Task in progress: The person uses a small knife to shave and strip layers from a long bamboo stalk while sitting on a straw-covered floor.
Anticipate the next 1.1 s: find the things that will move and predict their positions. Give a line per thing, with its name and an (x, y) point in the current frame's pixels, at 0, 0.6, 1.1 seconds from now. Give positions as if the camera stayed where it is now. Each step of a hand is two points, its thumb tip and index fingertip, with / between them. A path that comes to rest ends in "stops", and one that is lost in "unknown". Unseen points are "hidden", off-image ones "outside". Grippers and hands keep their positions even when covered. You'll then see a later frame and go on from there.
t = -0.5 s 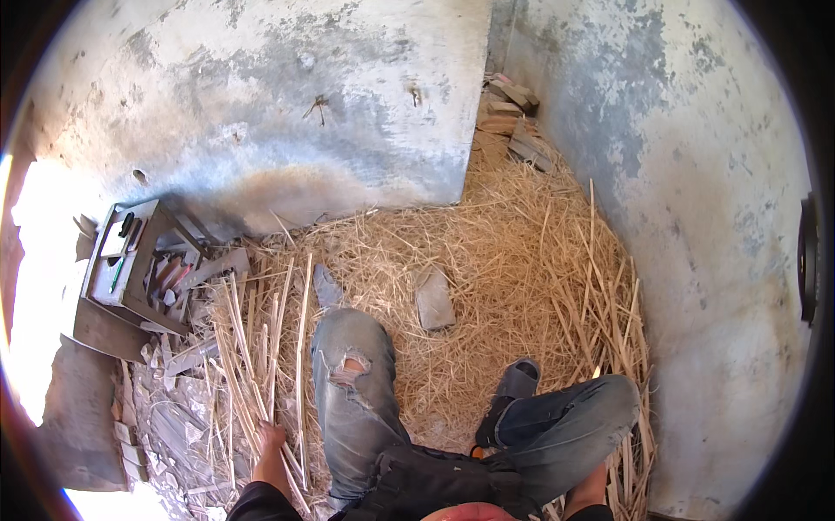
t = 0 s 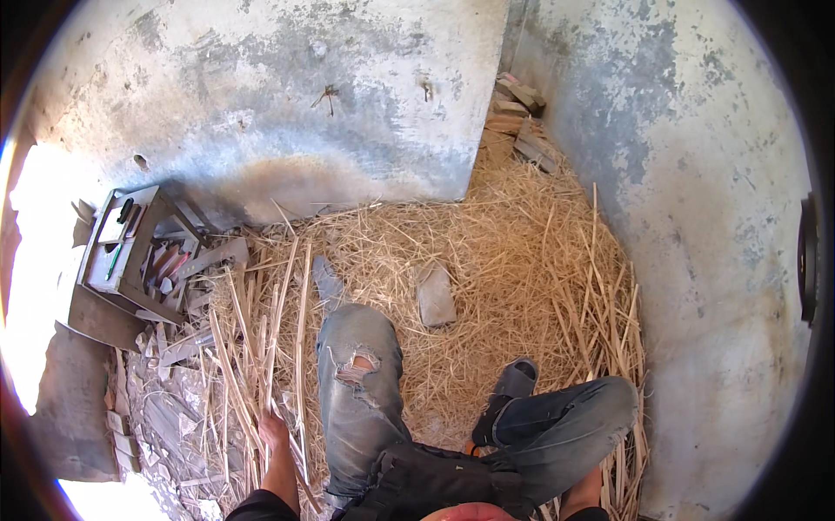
long split bamboo strip: (277, 326) (352, 251) (380, 184)
left hand: (274, 413)/(268, 411) (299, 350)/(301, 353) (319, 308)/(320, 304)

